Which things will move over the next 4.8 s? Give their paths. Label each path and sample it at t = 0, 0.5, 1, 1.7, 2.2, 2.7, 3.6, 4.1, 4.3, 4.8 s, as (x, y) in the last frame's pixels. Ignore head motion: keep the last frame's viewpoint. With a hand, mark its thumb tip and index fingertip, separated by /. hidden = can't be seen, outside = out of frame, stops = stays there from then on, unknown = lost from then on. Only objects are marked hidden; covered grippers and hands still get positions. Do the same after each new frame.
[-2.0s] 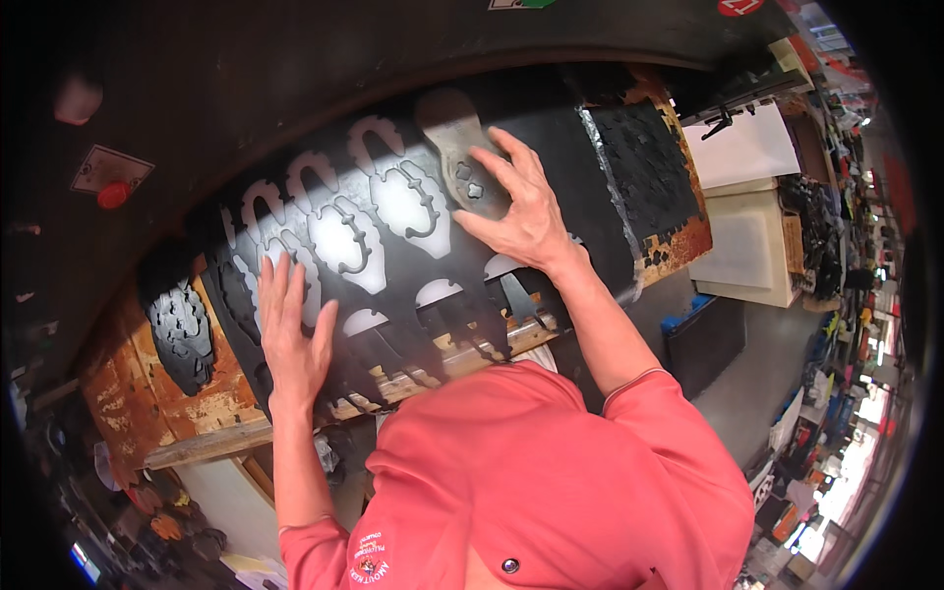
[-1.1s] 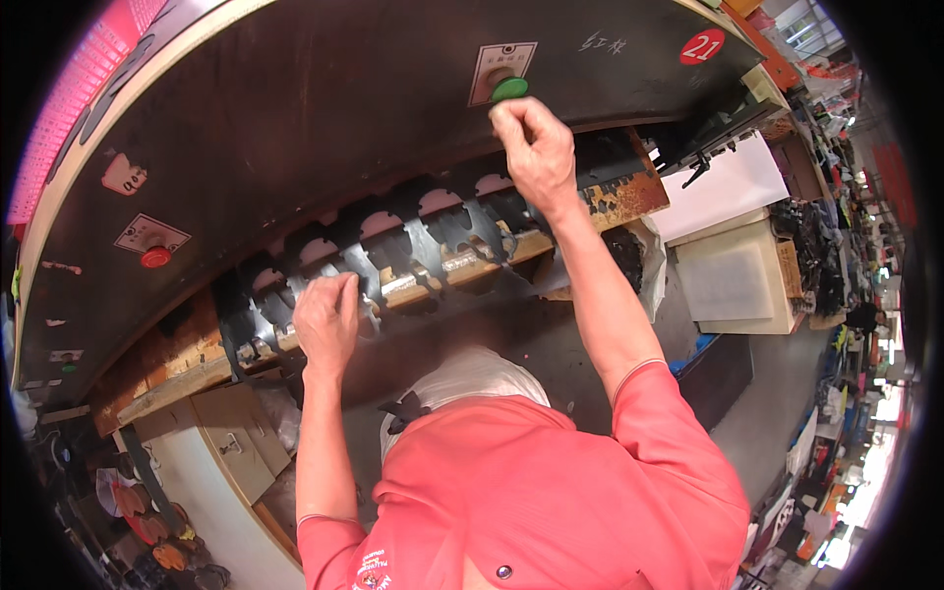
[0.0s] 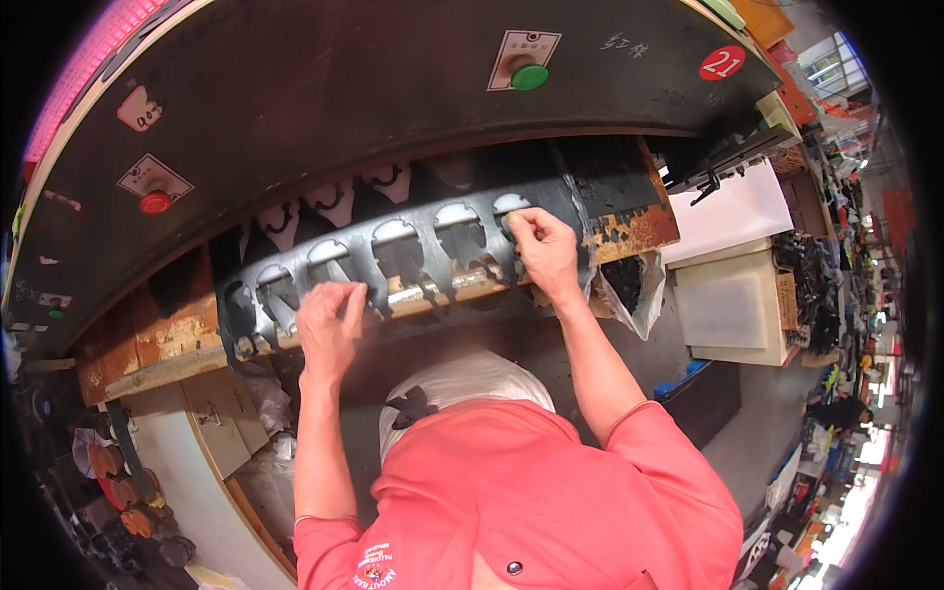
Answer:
metal sole-shaped cutting die: hidden (442, 130) (480, 130) (491, 133) (496, 127) (494, 127) (495, 128) (508, 144) (514, 148) hidden
large black rubber sheet: (406, 233) (391, 215) (391, 215) (391, 215) (391, 215) (391, 215) (415, 205) (408, 222) (403, 231) (417, 262)
worn wooden sliding board: (391, 254) (346, 193) (346, 193) (346, 193) (346, 193) (346, 193) (346, 193) (400, 233) (394, 253) (396, 275)
black rubber sole cutout: hidden hidden hidden (457, 144) (196, 208) hidden hidden hidden hidden hidden
left hand: (360, 291)/(355, 292) (373, 185)/(380, 169) (445, 166)/(428, 148) (439, 156)/(438, 158) (194, 225)/(196, 230) (298, 203)/(283, 174) (314, 221)/(311, 200) (409, 284)/(402, 289) (407, 278)/(398, 285) (406, 271)/(394, 280)
right hand: (510, 219)/(507, 223) (429, 176)/(446, 129) (478, 145)/(484, 116) (496, 141)/(495, 122) (507, 133)/(499, 115) (504, 131)/(497, 114) (492, 167)/(518, 123) (525, 138)/(541, 122) (533, 111)/(536, 115) (503, 232)/(508, 238)

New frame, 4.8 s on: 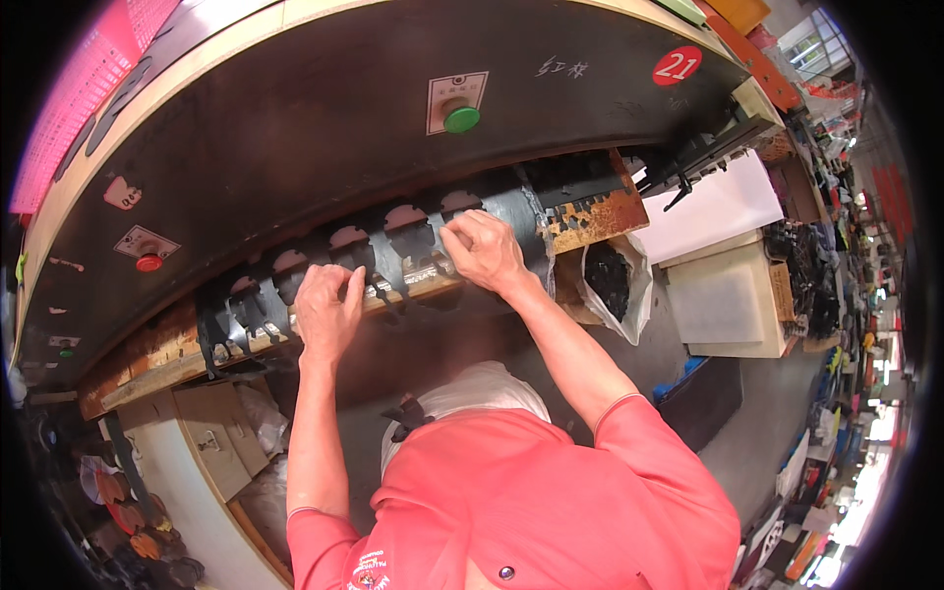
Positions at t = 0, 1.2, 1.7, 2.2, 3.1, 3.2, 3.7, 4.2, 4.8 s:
metal sole-shaped cutting die: hidden (442, 133) (470, 125) (482, 119) (474, 128) (476, 129) (483, 127) (494, 122) (558, 117)
large black rubber sheet: (376, 265) (364, 230) (364, 230) (364, 230) (364, 230) (364, 230) (364, 230) (364, 230) (389, 213)
black rubber sole cutout: hidden hidden hidden (472, 152) (309, 180) (273, 181) (177, 246) hidden hidden
left hand: (359, 273)/(349, 283) (408, 220)/(405, 196) (451, 186)/(438, 162) (459, 151)/(466, 149) (276, 216)/(283, 219) (241, 222)/(247, 224) (169, 282)/(175, 288) (293, 227)/(282, 202) (325, 231)/(315, 196)
right hand: (452, 229)/(458, 234) (433, 168)/(450, 125) (474, 138)/(475, 114) (489, 123)/(482, 111) (476, 145)/(480, 121) (477, 146)/(481, 121) (483, 147)/(490, 119) (504, 129)/(499, 114) (597, 110)/(555, 96)

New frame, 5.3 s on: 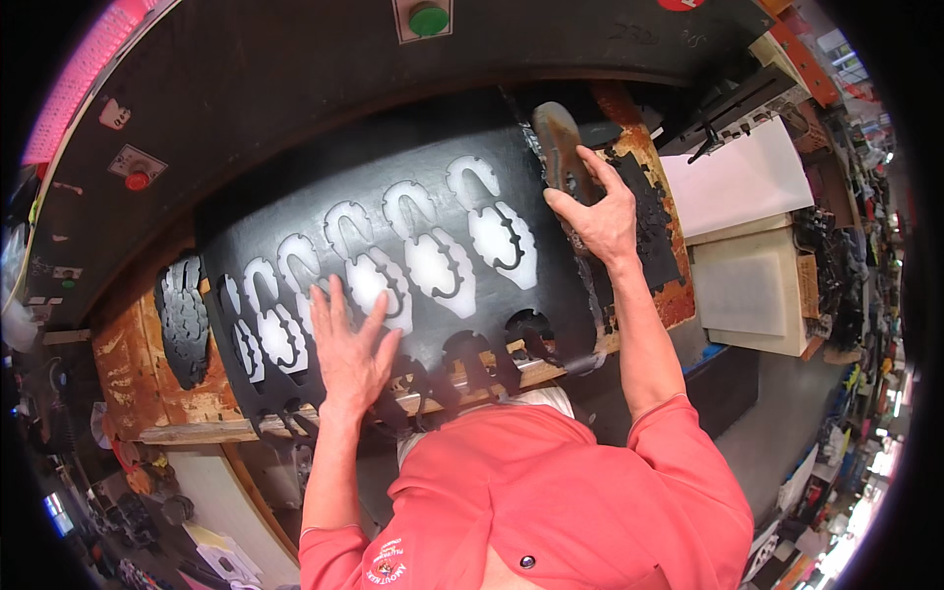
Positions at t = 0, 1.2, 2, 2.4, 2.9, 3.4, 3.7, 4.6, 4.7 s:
metal sole-shaped cutting die: (565, 165) (528, 220) (550, 214) (408, 230) (242, 253) (245, 258) (246, 281) stops
large black rubber sheet: (413, 280) (369, 252) (381, 274) (334, 280) (291, 266) (291, 266) (291, 266) (339, 304) (351, 303)
worn wooden sliding board: (391, 288) (391, 288) (391, 288) (391, 288) (391, 288) (391, 288) (391, 288) (329, 305) (332, 295)
left hand: (393, 333)/(384, 297) (272, 278)/(240, 256) (271, 318)/(250, 291) (261, 322)/(243, 291) (270, 330)/(244, 297) (267, 330)/(241, 297) (268, 330)/(244, 296) (262, 377)/(250, 369) (262, 372)/(251, 368)
right hand: (552, 194)/(580, 151) (534, 262)/(547, 213) (557, 246)/(566, 204) (419, 271)/(432, 221) (264, 296)/(262, 247) (260, 308)/(261, 263) (295, 310)/(294, 249) (299, 281)/(301, 253) (314, 266)/(316, 252)

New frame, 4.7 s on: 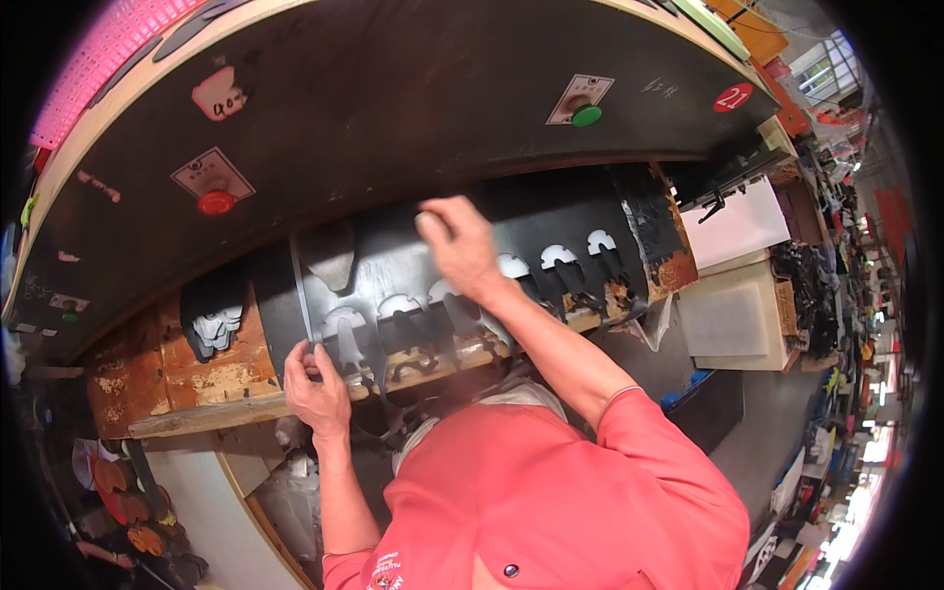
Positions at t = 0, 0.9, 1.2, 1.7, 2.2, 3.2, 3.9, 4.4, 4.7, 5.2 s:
metal sole-shaped cutting die: (329, 251) (329, 251) (329, 251) (329, 251) (336, 208) (360, 194) (361, 197) (368, 206) (364, 206) (354, 203)
large black rubber sheet: (465, 258) (456, 309) (456, 301) (425, 260) (423, 218) stops
worn wooden sliding board: (376, 295) (380, 317) (368, 312) (358, 312) (361, 301) stops
black rubber sole cutout: hidden hidden hidden hidden hidden hidden (304, 245) (216, 254) (244, 215) (247, 259)
left hand: (319, 349)/(305, 343) (314, 333)/(307, 340) (321, 332)/(311, 336) (345, 345)/(328, 325) (346, 314)/(336, 291) (377, 231)/(373, 226) (273, 277)/(281, 278) (226, 285)/(227, 281) (240, 248)/(245, 252) (231, 279)/(233, 285)
right hand: (427, 221)/(428, 211) (528, 261)/(529, 264) (541, 256)/(536, 257) (403, 252)/(408, 211) (355, 259)/(364, 209) (385, 215)/(381, 198) (388, 221)/(384, 200) (408, 218)/(400, 194) (403, 225)/(398, 195) (384, 232)/(382, 201)

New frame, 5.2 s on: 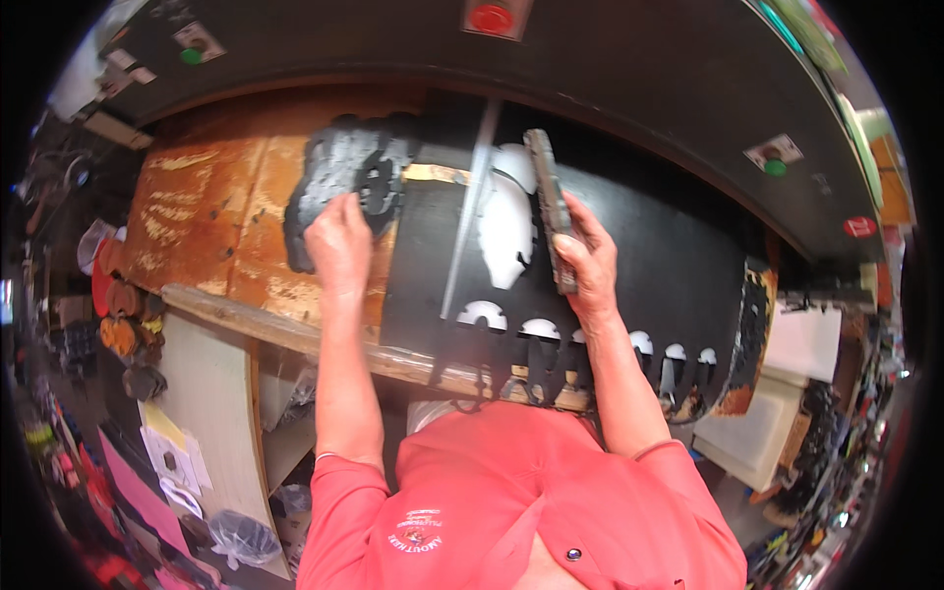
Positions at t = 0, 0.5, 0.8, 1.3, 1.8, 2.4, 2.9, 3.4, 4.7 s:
metal sole-shaped cutting die: (550, 209) (587, 210) (568, 218) (565, 222) (560, 251) hidden hidden hidden (608, 232)
large black rubber sheet: (612, 258) (612, 258) (612, 258) (612, 258) (612, 310) (600, 361) (603, 357) (591, 353) (618, 283)
worn wooden sliding board: (472, 243) (472, 243) (472, 243) (472, 243) (489, 285) (501, 298) (505, 311) (506, 314) (519, 274)
left hand: (353, 194)/(351, 196) (491, 271)/(484, 235) (491, 271)/(489, 238) (497, 311)/(496, 283) (502, 363)/(501, 354) (490, 335)/(477, 341) (494, 326)/(478, 335) (499, 333)/(482, 341) (606, 301)/(597, 277)
right hand: (554, 240)/(558, 195) (557, 252)/(585, 210) (542, 258)/(569, 215) (539, 266)/(566, 220) (550, 256)/(581, 225) (741, 307)/(734, 310) (641, 327)/(640, 334) (652, 334)/(647, 338) (616, 262)/(611, 223)

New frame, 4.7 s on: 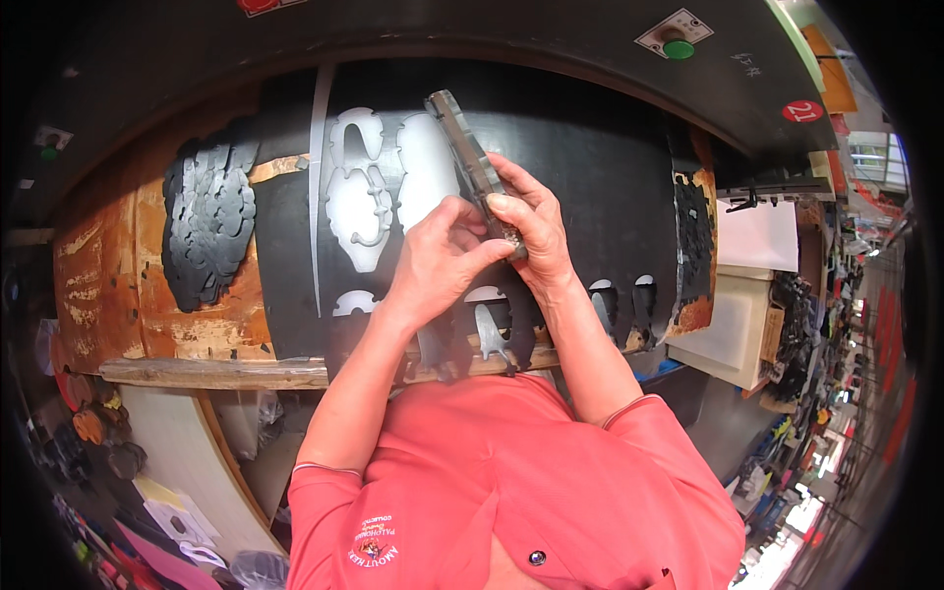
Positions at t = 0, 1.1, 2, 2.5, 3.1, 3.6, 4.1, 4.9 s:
large black rubber sheet: (494, 229) (494, 229) (490, 244) (492, 242) (501, 280) (488, 273) (506, 257) (492, 238)
worn wooden sliding board: (391, 243) (391, 243) (391, 243) (413, 251) (425, 290) (443, 282) (459, 260) (415, 251)
left hand: (496, 246)/(481, 222) (229, 228)/(235, 229) (377, 267)/(350, 219) (406, 341)/(404, 337) (395, 310)/(389, 317) (387, 300)/(375, 303) (374, 292)/(358, 287) (434, 252)/(442, 222)
right hand: (489, 200)/(481, 159) (493, 202)/(484, 160) (474, 232)/(492, 179) (466, 232)/(503, 184) (639, 232)/(636, 229) (547, 275)/(549, 273) (548, 275)/(545, 272) (456, 229)/(479, 172)

